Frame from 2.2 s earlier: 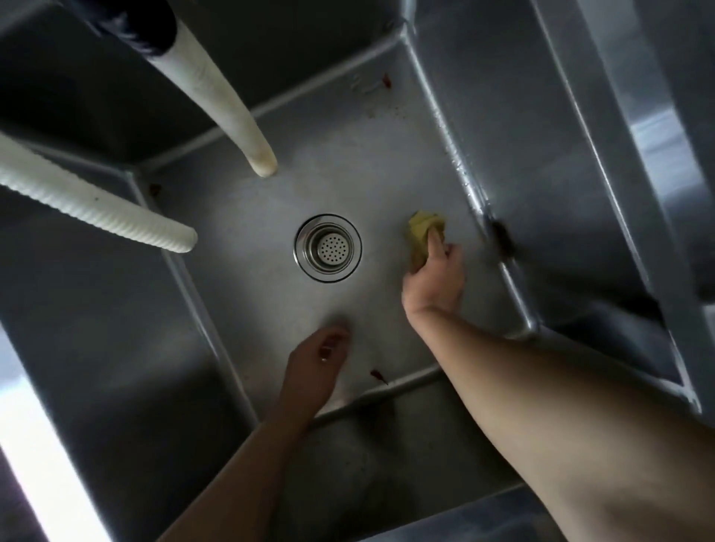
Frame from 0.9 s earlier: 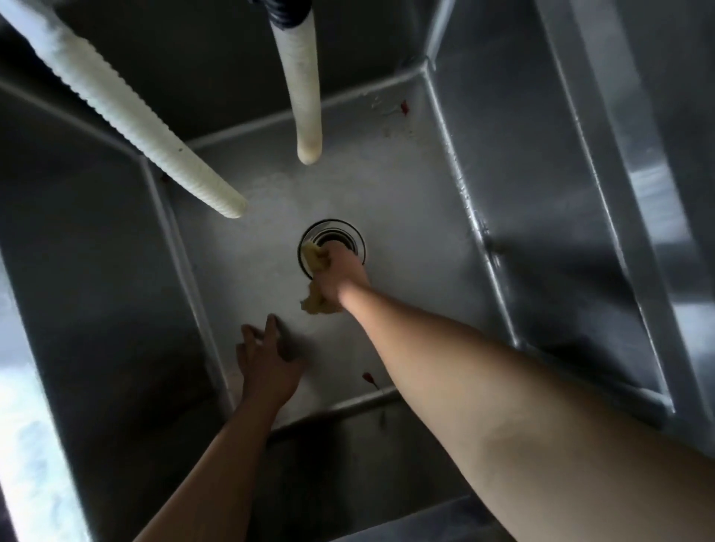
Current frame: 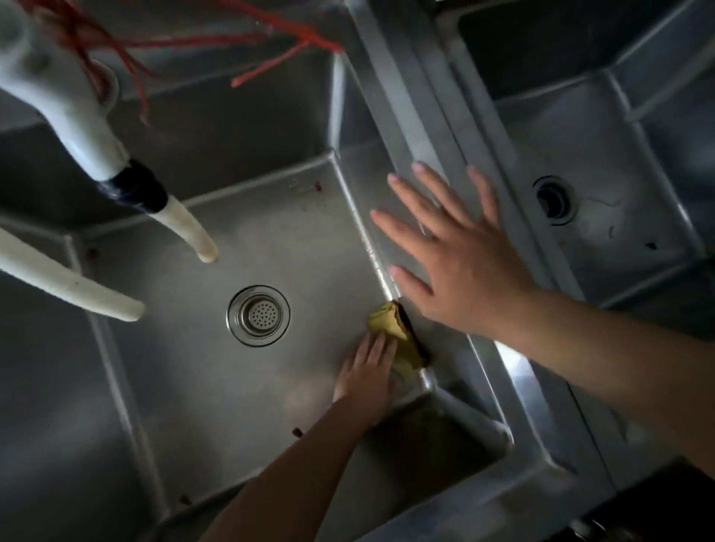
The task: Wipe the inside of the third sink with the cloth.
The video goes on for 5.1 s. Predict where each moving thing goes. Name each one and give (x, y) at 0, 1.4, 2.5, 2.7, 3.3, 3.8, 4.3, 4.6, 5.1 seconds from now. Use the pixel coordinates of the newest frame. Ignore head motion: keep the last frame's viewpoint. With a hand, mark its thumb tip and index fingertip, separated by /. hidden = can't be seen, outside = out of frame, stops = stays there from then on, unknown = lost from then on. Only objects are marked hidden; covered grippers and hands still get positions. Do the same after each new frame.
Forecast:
olive-yellow cleaning cloth: (395, 334) (340, 234) (262, 189) (205, 206) (277, 187) (322, 167) (374, 283) (394, 358) (244, 342)
left hand: (391, 378)/(388, 336) (349, 265)/(342, 247) (275, 220)/(266, 183) (241, 233)/(208, 201) (297, 220)/(283, 182) (320, 197)/(329, 163) (374, 326)/(380, 279) (378, 391)/(402, 363) (220, 384)/(220, 353)
right hand: (393, 266)/(381, 212) (427, 242)/(427, 183) (425, 244)/(426, 185) (426, 243)/(427, 186) (428, 243)/(427, 186) (426, 242)/(428, 188) (425, 243)/(428, 183) (425, 245)/(427, 185) (413, 279)/(414, 226)

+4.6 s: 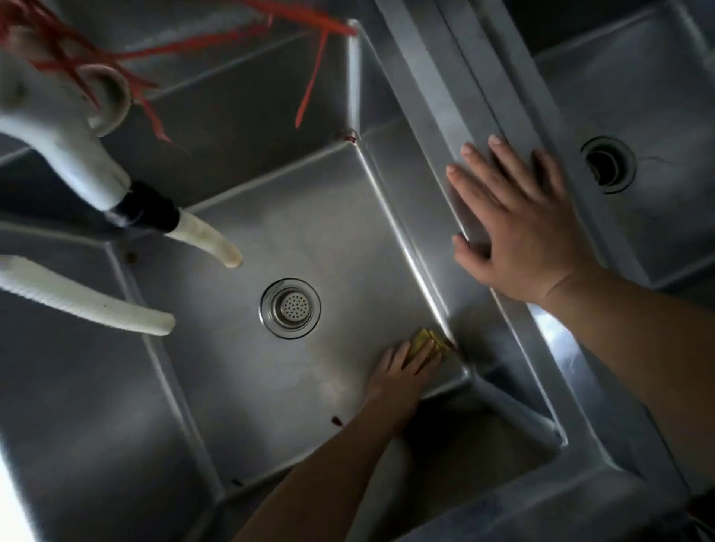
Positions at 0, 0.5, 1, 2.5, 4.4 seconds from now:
olive-yellow cleaning cloth: (429, 346) (278, 334) (240, 373) (276, 475) (127, 297)
left hand: (414, 380)/(437, 351) (258, 376)/(256, 346) (260, 391)/(255, 376) outside outside
right hand: (459, 232)/(459, 165) (447, 271)/(446, 212) (376, 420)/(371, 404) (283, 474)/(278, 467) (140, 314)/(143, 285)

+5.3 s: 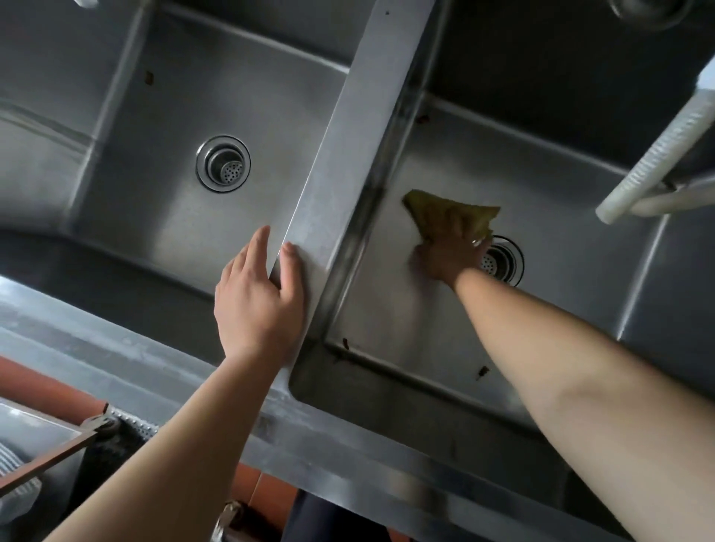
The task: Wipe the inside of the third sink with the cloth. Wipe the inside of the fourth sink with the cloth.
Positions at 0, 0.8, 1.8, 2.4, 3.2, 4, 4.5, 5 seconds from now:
olive-yellow cleaning cloth: (449, 216) (411, 234) (544, 269) (512, 241) (496, 349) outside outside outside
left hand: (285, 246)/(267, 227) (285, 244)/(263, 226) (426, 301)/(431, 251) (413, 332)/(415, 275) (408, 326)/(413, 278) outside outside outside
right hand: (422, 244)/(437, 210) (390, 282)/(387, 238) (542, 302)/(547, 281) (509, 248)/(514, 235) (493, 348)/(492, 331) outside outside outside

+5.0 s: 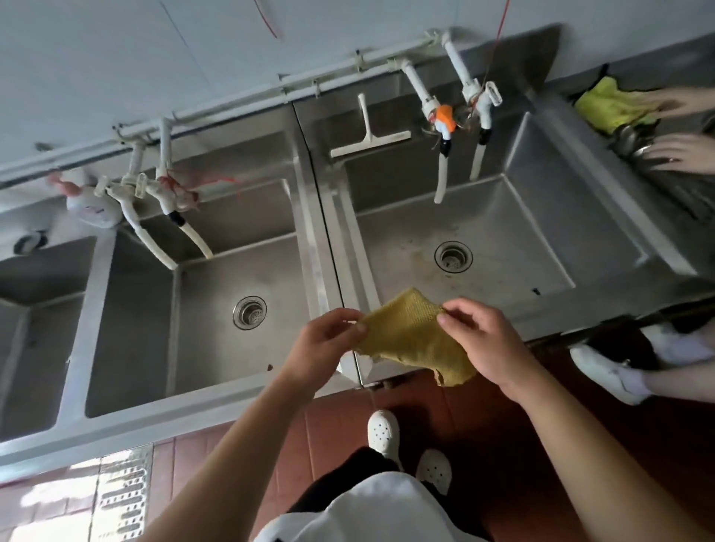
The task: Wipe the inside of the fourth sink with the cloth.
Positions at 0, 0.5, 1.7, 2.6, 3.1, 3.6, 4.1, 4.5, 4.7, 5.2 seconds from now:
olive-yellow cleaning cloth: (416, 334) (478, 295) (464, 273) (371, 199) (375, 214) (402, 275) (387, 228) (376, 217) (381, 233) (398, 291)
left hand: (365, 329)/(369, 324) (454, 306)/(456, 272) (472, 287)/(472, 275) (390, 219)/(376, 200) (360, 227)/(336, 212) stops
right hand: (436, 316)/(432, 322) (486, 264)/(476, 241) (460, 271)/(456, 284) (373, 205)/(368, 195) (368, 234)/(361, 215) (400, 306)/(388, 289) (391, 220)/(387, 220) (359, 238)/(361, 223) (366, 255)/(366, 238) (402, 316)/(383, 298)

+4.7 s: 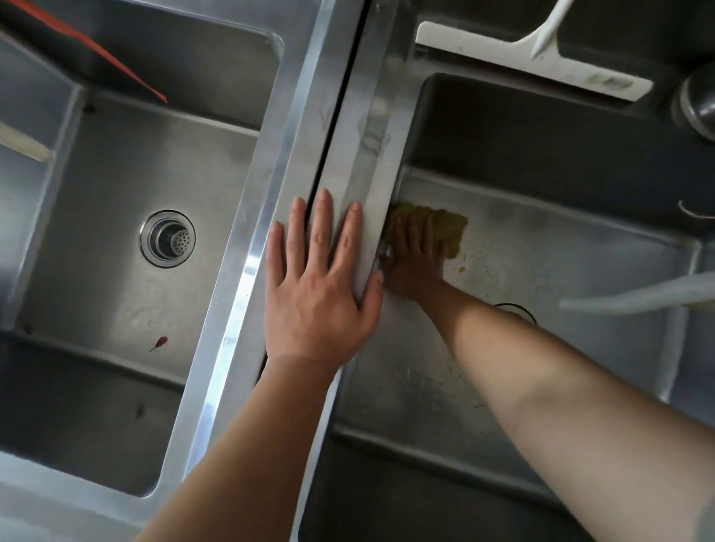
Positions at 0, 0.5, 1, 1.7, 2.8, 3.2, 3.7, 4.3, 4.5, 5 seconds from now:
olive-yellow cleaning cloth: (427, 229) (393, 345) (379, 408) (452, 473) (475, 234) (460, 330) (463, 430) (374, 379) (383, 420) (528, 480)
left hand: (374, 269)/(348, 205) (372, 267)/(352, 208) (313, 385)/(321, 331) (310, 405)/(315, 348) (311, 400)/(313, 344) (311, 404)/(313, 345) (312, 402)/(315, 345) (314, 401)/(317, 347) (313, 403)/(317, 348) (320, 405)/(319, 350)
right hand: (381, 253)/(400, 220) (375, 387)/(366, 341) (373, 446)/(349, 428) (446, 464)/(422, 458) (437, 263)/(459, 228) (435, 371)/(441, 331) (512, 493)/(473, 466) (380, 405)/(365, 395) (390, 450)/(380, 438) (548, 487)/(534, 486)

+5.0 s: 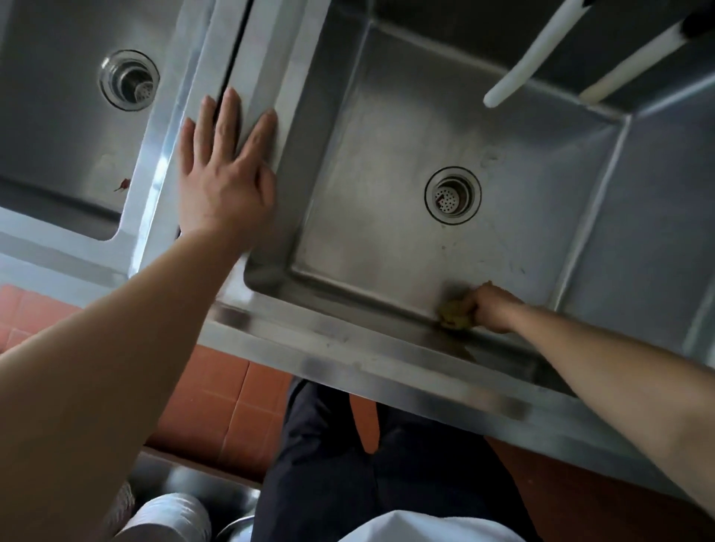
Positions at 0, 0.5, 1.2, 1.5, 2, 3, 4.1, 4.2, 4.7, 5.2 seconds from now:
olive-yellow cleaning cloth: (456, 313) (547, 188) (437, 285) (487, 247) (537, 97) (489, 213) (444, 213) (444, 227) (479, 227) (478, 212)
left hand: (265, 159)/(266, 111) (378, 226)/(375, 188) (392, 243)/(379, 171) (387, 245)/(380, 171) (388, 247)/(381, 167) (389, 247)/(382, 169) (389, 247)/(382, 167) (389, 247)/(382, 167) (409, 218)/(407, 195) (465, 194)/(477, 180)
right hand: (471, 316)/(460, 318) (538, 212)/(531, 198) (421, 303)/(421, 297) (496, 236)/(482, 223) (528, 103)/(531, 91) (502, 212)/(498, 194) (446, 210)/(440, 202) (447, 217)/(441, 208) (496, 219)/(488, 204) (477, 235)/(477, 227)

